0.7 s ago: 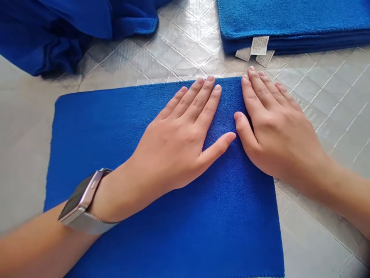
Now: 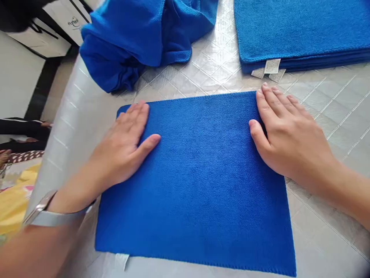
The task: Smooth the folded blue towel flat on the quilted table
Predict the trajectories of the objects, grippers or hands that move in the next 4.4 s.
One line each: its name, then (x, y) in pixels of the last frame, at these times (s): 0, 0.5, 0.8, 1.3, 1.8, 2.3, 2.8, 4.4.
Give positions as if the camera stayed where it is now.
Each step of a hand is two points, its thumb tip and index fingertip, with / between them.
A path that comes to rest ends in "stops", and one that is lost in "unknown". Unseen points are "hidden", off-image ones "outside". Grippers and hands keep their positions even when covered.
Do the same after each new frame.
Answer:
left hand: (157, 134)/(149, 104) (138, 132)/(124, 103) (136, 133)/(123, 103) (291, 168)/(273, 114) (158, 150)/(148, 115) (137, 156)/(118, 122) (132, 156)/(104, 119) unknown
right hand: (254, 124)/(253, 86) (250, 125)/(249, 83) (255, 123)/(256, 83) (267, 123)/(263, 91) (256, 123)/(258, 82) (251, 122)/(252, 77) (263, 176)/(266, 136) (269, 209)/(264, 169)

